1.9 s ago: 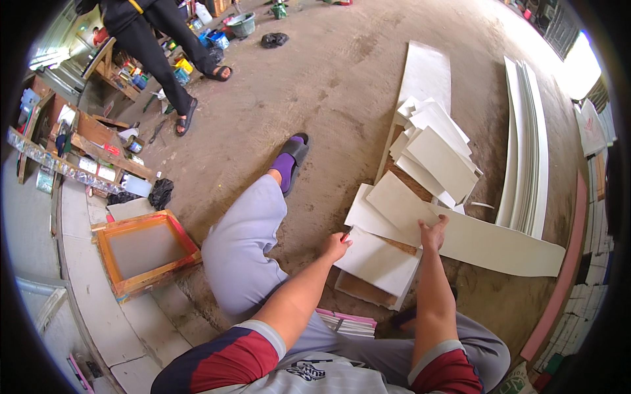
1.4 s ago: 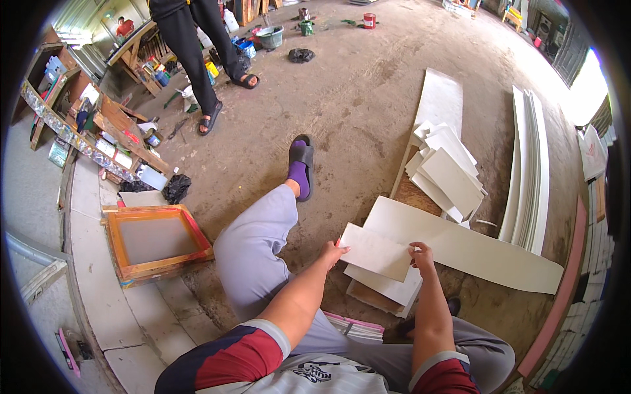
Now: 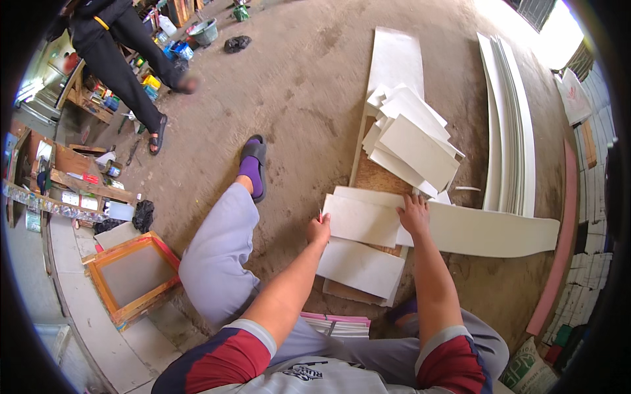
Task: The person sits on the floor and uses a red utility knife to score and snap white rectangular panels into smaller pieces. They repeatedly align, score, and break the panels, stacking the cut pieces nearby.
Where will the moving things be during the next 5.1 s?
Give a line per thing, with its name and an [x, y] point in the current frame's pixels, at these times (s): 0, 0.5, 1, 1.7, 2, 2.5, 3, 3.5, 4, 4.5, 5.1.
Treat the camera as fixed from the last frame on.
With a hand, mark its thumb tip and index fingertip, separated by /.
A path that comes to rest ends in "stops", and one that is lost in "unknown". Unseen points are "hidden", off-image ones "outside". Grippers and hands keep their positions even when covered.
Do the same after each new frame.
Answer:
red utility knife: [320, 216] [324, 217] [326, 216] [326, 213] [331, 210] [330, 212] [288, 215] [269, 222] [326, 217] stops
long white panel strip: [454, 229] [457, 241] [459, 245] [463, 241] [452, 240] stops
small white rectangular panel: [361, 221] [365, 226] [370, 227] [370, 223] [371, 220] [370, 222] [331, 203] [297, 197] [305, 200] stops
small white rectangular panel: [361, 267] [361, 267] [361, 267] [361, 267] [361, 267] [361, 267] [361, 267] [350, 270] [379, 226] [373, 225] [373, 225]
left hand: [329, 213]/[323, 224] [333, 218]/[327, 226] [334, 215]/[327, 224] [334, 213]/[327, 221] [337, 213]/[329, 219] [338, 219]/[329, 219] [297, 213]/[293, 217] [276, 220]/[270, 225] [335, 221]/[330, 216] stops
right hand: [399, 209]/[406, 193] [399, 224]/[410, 204] [398, 223]/[410, 206] [399, 229]/[416, 207] [379, 256]/[385, 218] [388, 243]/[403, 210] [351, 287]/[351, 250] [354, 292]/[338, 256] [384, 252]/[370, 214] [377, 252]/[363, 214] [379, 253]/[363, 213]

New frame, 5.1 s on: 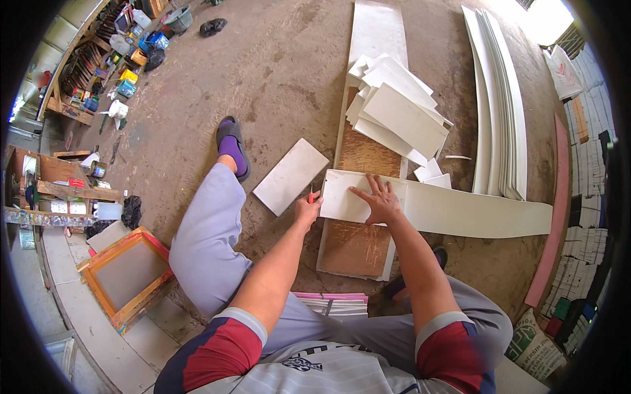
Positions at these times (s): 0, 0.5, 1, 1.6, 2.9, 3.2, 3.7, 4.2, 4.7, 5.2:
red utility knife: [312, 195] [313, 201] [341, 205] [343, 205] [350, 207] [357, 202] [363, 215] [382, 217] [357, 255] [354, 232]
long white panel strip: [442, 210] [448, 214] [463, 218] stops
small white rectangular panel: [363, 198] [364, 204] [389, 210] stops
left hand: [323, 200]/[320, 195] [325, 207]/[318, 201] [352, 212]/[341, 209] [353, 217]/[340, 211] [354, 216]/[347, 199] [354, 215]/[351, 197] [357, 212]/[363, 207] [362, 219]/[366, 207] [371, 221]/[371, 216] [374, 229]/[374, 217]
right hand: [371, 226]/[352, 187] [394, 195]/[400, 178] [422, 190]/[430, 180] [368, 223]/[377, 200] [396, 220]/[414, 201] [395, 220]/[414, 202] [391, 219]/[401, 217] [401, 214]/[394, 215] [351, 254]/[355, 253] [342, 212]/[354, 203]

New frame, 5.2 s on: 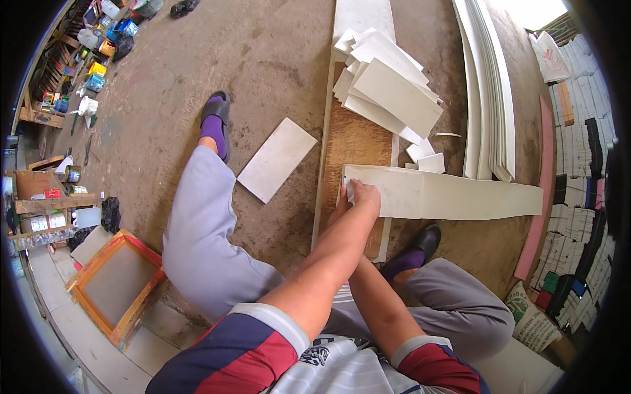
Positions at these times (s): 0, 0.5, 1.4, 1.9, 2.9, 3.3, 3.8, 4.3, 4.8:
red utility knife: [346, 214] [341, 189] [412, 197] [414, 197] [387, 216] hidden hidden hidden hidden
left hand: [367, 209]/[365, 197] [369, 206]/[368, 197] [349, 193]/[337, 178] [350, 192]/[336, 175] [356, 190]/[360, 185] [360, 187]/[359, 184] [365, 193]/[365, 192] [364, 192]/[364, 192] [361, 189]/[361, 190]
right hand: [334, 195]/[346, 184] [341, 198]/[350, 187] [403, 202]/[418, 199] [406, 201]/[421, 198] [382, 225]/[388, 218] [335, 233]/[340, 219] [334, 187]/[343, 179] [340, 180]/[348, 174] [340, 176]/[348, 171]

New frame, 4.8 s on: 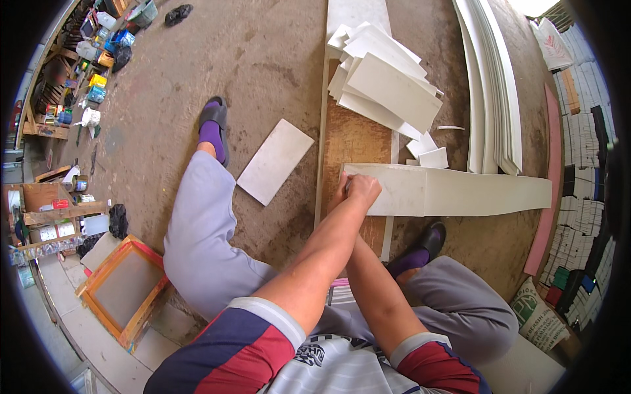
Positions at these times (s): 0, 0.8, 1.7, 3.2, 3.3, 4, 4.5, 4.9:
right hand: [340, 175]/[349, 169] [325, 233]/[334, 225] [334, 251]/[344, 227] [336, 181]/[347, 178] [334, 194]/[344, 190] [324, 248]/[337, 233] [333, 200]/[340, 194] [335, 183]/[344, 178]

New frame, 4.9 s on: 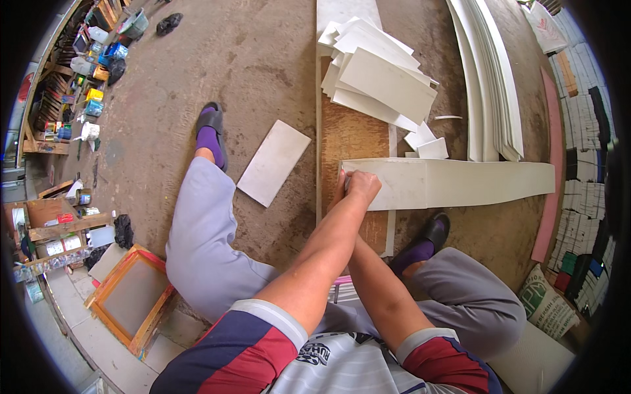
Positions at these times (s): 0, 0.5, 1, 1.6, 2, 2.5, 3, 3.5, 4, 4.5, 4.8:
red utility knife: hidden hidden hidden [354, 228] [358, 198] [355, 177] [438, 161] [422, 180] [402, 179] [386, 183] [381, 183]
long white panel strip: [454, 183] [454, 183] [454, 183] [454, 183] [454, 183] [454, 183] [457, 182] [455, 182] [440, 182] [422, 189] [420, 190]
small white rectangular panel: [386, 185] [386, 185] [386, 185] [386, 185] [386, 185] [386, 185] [383, 184] [384, 184] [358, 184] [332, 191] [331, 190]
thin white offcut sliver: hidden hidden hidden [334, 170] [331, 186] [339, 171] [441, 146] [435, 130] stops
left hand: [365, 186]/[365, 186] [364, 184]/[364, 185] [358, 180]/[358, 182] [360, 182]/[360, 175] [332, 186]/[325, 187] [336, 170]/[331, 171] [349, 181]/[329, 176] [349, 186]/[334, 183] [325, 185]/[312, 182] [297, 189]/[289, 187] [297, 189]/[287, 185]
right hand: [334, 180]/[344, 175] [329, 193]/[338, 187] [330, 239]/[343, 217] [354, 241]/[359, 230] [356, 208]/[361, 208] [344, 185]/[349, 187] [427, 160]/[425, 163] [415, 184]/[422, 183] [395, 186]/[400, 184] [377, 191]/[382, 191] [370, 195]/[379, 193]

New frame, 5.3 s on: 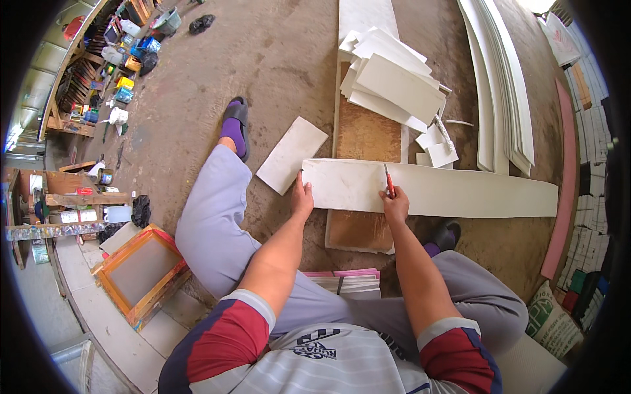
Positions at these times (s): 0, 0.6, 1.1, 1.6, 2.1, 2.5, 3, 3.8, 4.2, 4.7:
red utility knife: [389, 183] [386, 185] [396, 183] [390, 180] [387, 176] [384, 175] [386, 190] [387, 221] [388, 177] [386, 173]
left hand: [309, 183]/[299, 171] [349, 194]/[350, 172] [365, 208]/[377, 176] stops
right hand: [381, 192]/[389, 192] [379, 194]/[386, 189] [393, 193]/[400, 180] [389, 196]/[395, 176] [388, 195]/[391, 174] [379, 193]/[389, 171] [376, 209]/[388, 190] [382, 241]/[390, 217] [387, 194]/[391, 172] [384, 191]/[390, 172]

